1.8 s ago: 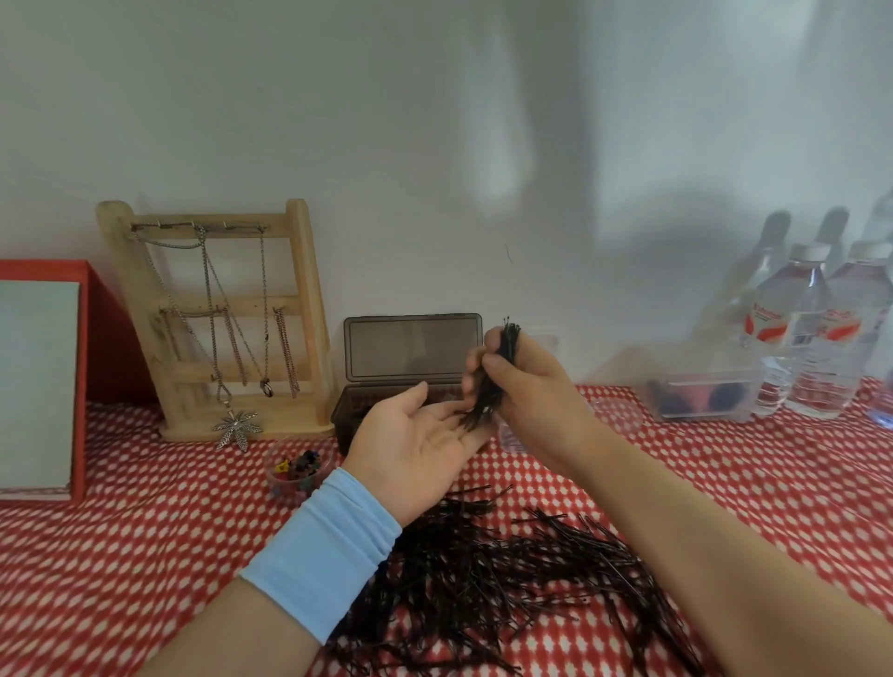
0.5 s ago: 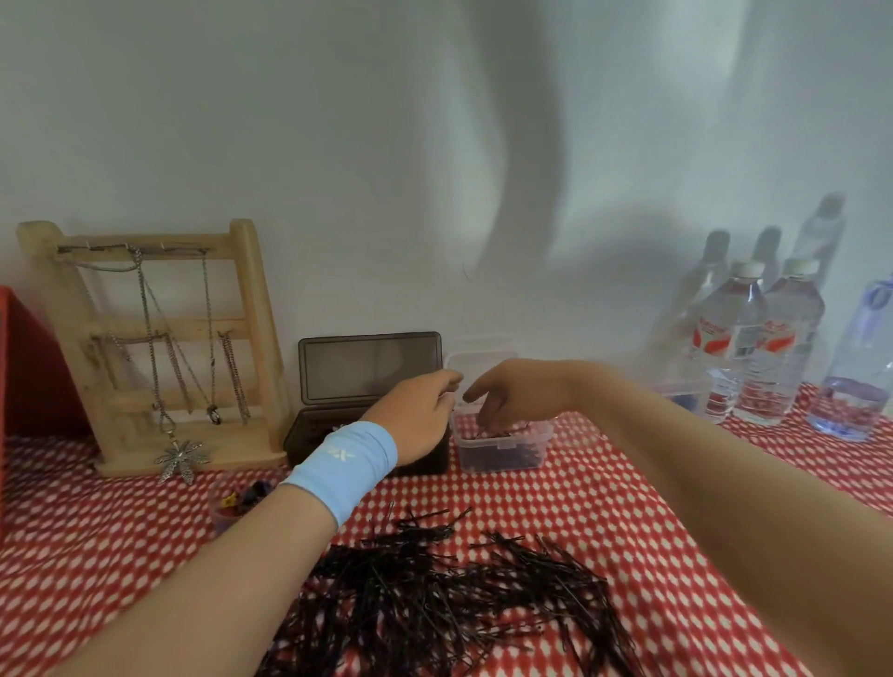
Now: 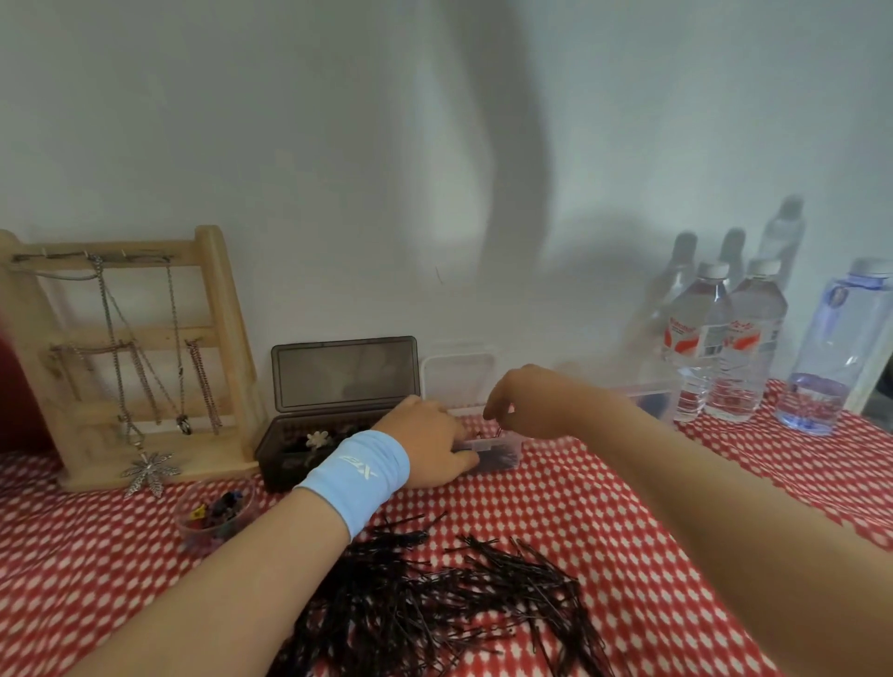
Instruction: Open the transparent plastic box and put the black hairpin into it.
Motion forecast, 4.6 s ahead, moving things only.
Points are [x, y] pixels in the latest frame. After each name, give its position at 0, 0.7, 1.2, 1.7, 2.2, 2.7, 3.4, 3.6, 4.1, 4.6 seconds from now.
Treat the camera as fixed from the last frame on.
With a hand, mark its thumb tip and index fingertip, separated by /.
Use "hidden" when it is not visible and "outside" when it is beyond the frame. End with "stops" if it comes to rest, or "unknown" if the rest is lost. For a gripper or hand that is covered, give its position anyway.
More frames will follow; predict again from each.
pile of black hairpins: [426, 607] [426, 607] [426, 607] [426, 607] [426, 602] [404, 596] [386, 604] [365, 612] [368, 615] [371, 608]
single black hairpin: hidden [483, 408] [469, 383] hidden hidden hidden hidden hidden hidden hidden
left hand: [477, 448]/[448, 462] [469, 407]/[477, 385] [463, 379]/[466, 370] [453, 420]/[458, 418] [504, 654]/[503, 517] [469, 568]/[476, 481] [471, 566]/[488, 522] [550, 639]/[517, 532] [483, 594]/[488, 579] [422, 555]/[420, 490]
right hand: [502, 412]/[482, 411] [506, 388]/[497, 395] [474, 381]/[465, 384] [489, 404]/[469, 406] [548, 653]/[529, 535] [485, 585]/[469, 488] [515, 596]/[517, 565] [566, 615]/[577, 575] [512, 571]/[531, 576] [431, 622]/[438, 504]

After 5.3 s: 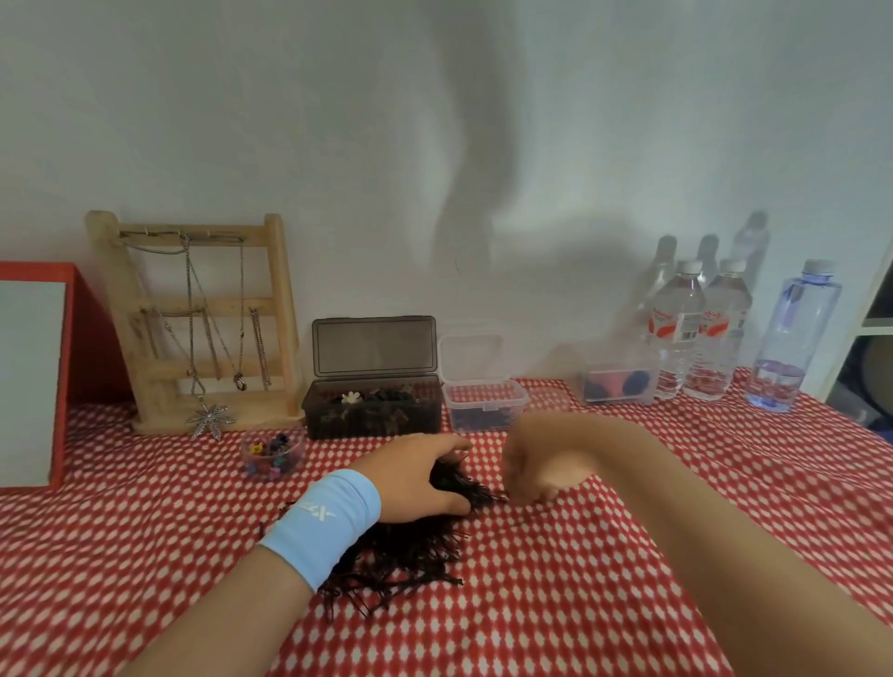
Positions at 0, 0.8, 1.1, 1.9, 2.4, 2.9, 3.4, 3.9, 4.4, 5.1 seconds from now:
bundle of black hairpins: hidden hidden [435, 471] [428, 428] [433, 422] [442, 402] [440, 393] [437, 403] stops
pile of black hairpins: [402, 537] [380, 524] [384, 513] [386, 498] stops
left hand: [475, 502]/[473, 432] [429, 474]/[422, 459] [432, 463]/[425, 458] [418, 427]/[415, 428] [408, 421]/[408, 411] [414, 416]/[403, 418] [394, 364]/[401, 367] [413, 384]/[434, 364] [405, 373]/[419, 328] [418, 369]/[436, 342]
right hand: [514, 500]/[509, 492] [440, 503]/[448, 469] [434, 484]/[430, 471] [430, 433]/[423, 440] [424, 423]/[413, 436] [428, 389]/[411, 401] [426, 385]/[412, 394] [427, 363]/[411, 407] [419, 391]/[409, 398] [418, 393]/[414, 398]

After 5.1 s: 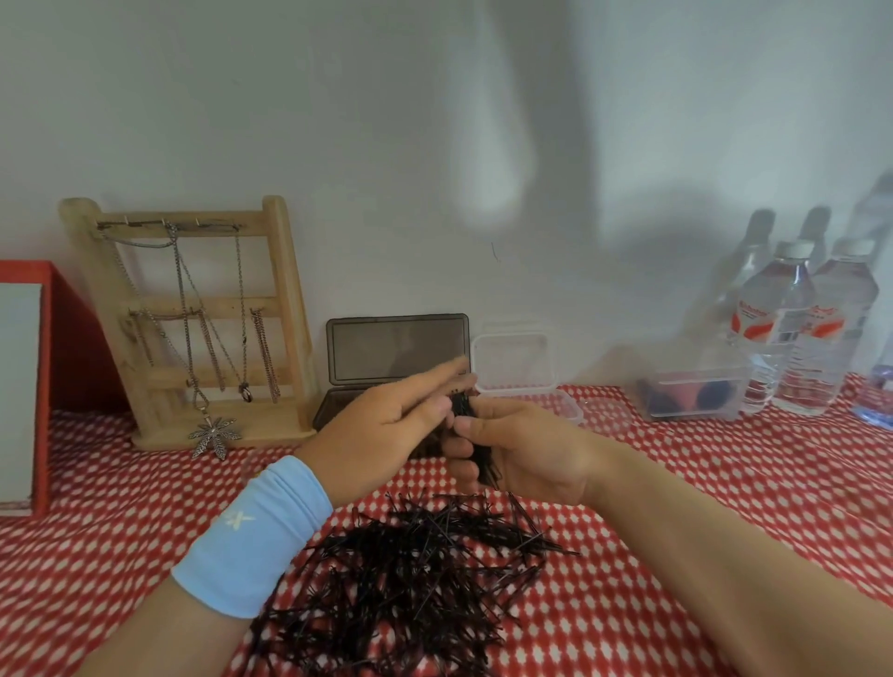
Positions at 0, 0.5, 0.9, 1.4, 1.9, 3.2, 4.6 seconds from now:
bundle of black hairpins: [474, 436] [495, 374] [497, 392] [513, 355] [524, 422] stops
pile of black hairpins: [402, 584] [402, 584] [402, 584] [402, 584] [402, 584] [403, 623] [359, 602]
left hand: [449, 392]/[472, 354] [430, 366]/[497, 401] [442, 338]/[457, 330] [481, 331]/[492, 318] [505, 389]/[514, 383] [462, 674]/[471, 491] [453, 540]/[442, 453]
right hand: [449, 419]/[444, 428] [484, 366]/[470, 369] [477, 381]/[469, 391] [504, 363]/[499, 377] [527, 387]/[508, 383] [480, 585]/[479, 500] [493, 481]/[481, 477]

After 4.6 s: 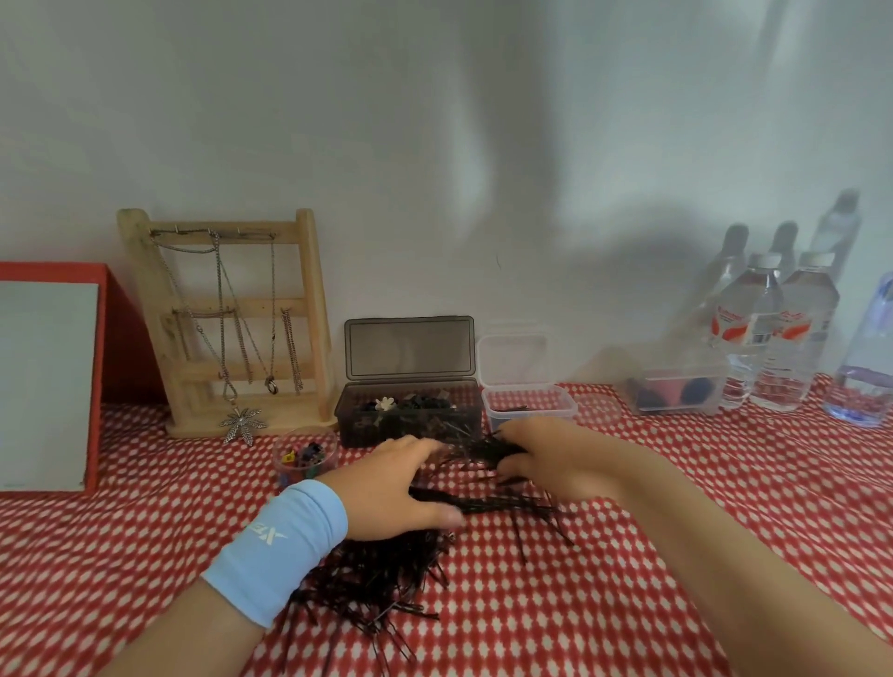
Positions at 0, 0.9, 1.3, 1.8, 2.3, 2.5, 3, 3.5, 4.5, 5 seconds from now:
bundle of black hairpins: [486, 449] [508, 429] [506, 456] [507, 454] [526, 439] [523, 435] [500, 420] [473, 418] [498, 386] [486, 400]
pile of black hairpins: [384, 558] [399, 544] stops
left hand: [464, 508]/[452, 437] [435, 444]/[437, 466] [479, 413]/[499, 370] [502, 403]/[519, 408] [489, 403]/[505, 391] [484, 396]/[496, 386] [479, 387]/[484, 390] [463, 368]/[477, 348] [481, 410]/[461, 370] [453, 373]/[471, 371]
right hand: [498, 461]/[486, 459] [494, 438]/[502, 461] [479, 453]/[480, 466] [485, 457]/[480, 466] [493, 419]/[484, 442] [490, 417]/[485, 435] [474, 417]/[485, 436] [439, 409]/[464, 421] [473, 350]/[470, 382] [461, 367]/[453, 403]

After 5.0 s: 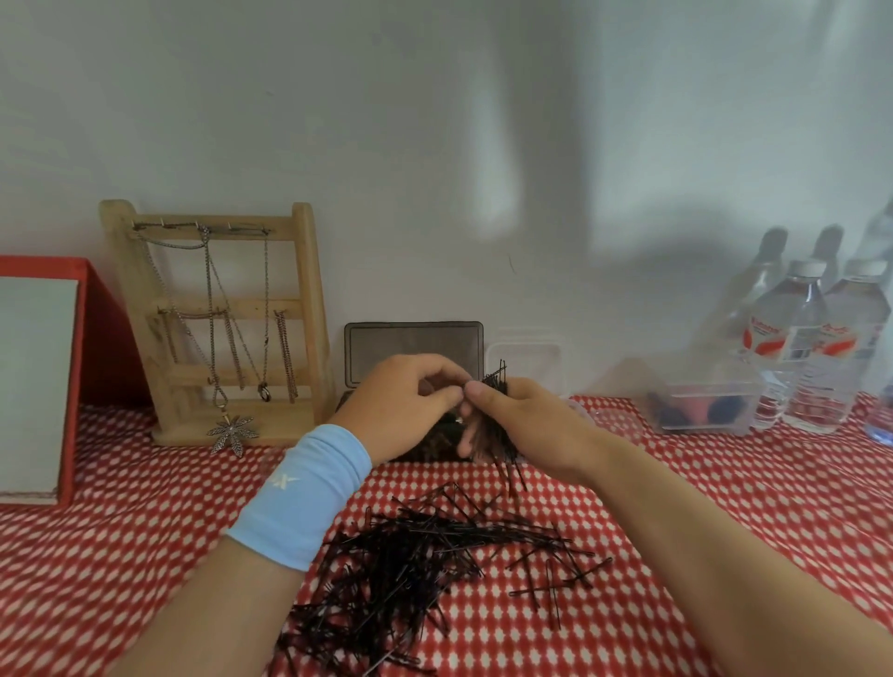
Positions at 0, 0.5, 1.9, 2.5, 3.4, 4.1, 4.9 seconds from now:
bundle of black hairpins: [495, 419] [508, 415] [533, 409] [523, 390] [534, 428] [539, 430] [533, 437]
left hand: [460, 387]/[479, 386] [450, 371]/[460, 354] [461, 369]/[483, 379] [488, 381]/[535, 431] [490, 373]/[501, 367] [535, 436]/[533, 430] [499, 536]/[506, 486]
right hand: [469, 381]/[459, 421] [482, 373]/[460, 399] [501, 347]/[527, 384] [504, 350]/[512, 377] [529, 381]/[515, 383] [545, 419]/[535, 422] [547, 572]/[508, 500]

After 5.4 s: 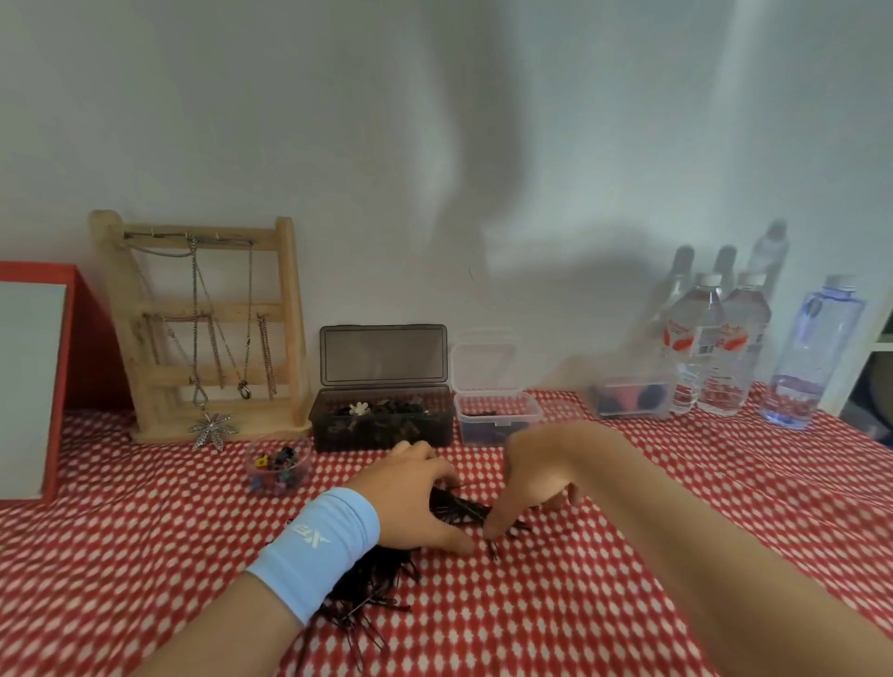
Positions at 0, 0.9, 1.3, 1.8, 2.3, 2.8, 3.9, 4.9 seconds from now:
bundle of black hairpins: hidden [433, 502] [414, 500] [406, 499] [444, 452] [470, 445] [475, 437] [466, 452]
pile of black hairpins: [380, 558] [352, 561] [345, 561] [343, 562] [355, 555] stops
left hand: [478, 544]/[464, 468] [430, 528]/[424, 475] [416, 545]/[411, 470] [403, 535]/[403, 470] [414, 507]/[410, 464] [420, 420]/[422, 410] [419, 409]/[438, 390] [447, 426]/[472, 396]
right hand: [482, 530]/[502, 478] [472, 512]/[443, 485] [417, 532]/[405, 482] [422, 504]/[412, 478] [444, 460]/[445, 467] [456, 438]/[441, 448] [464, 441]/[457, 435] [448, 452]/[445, 455]

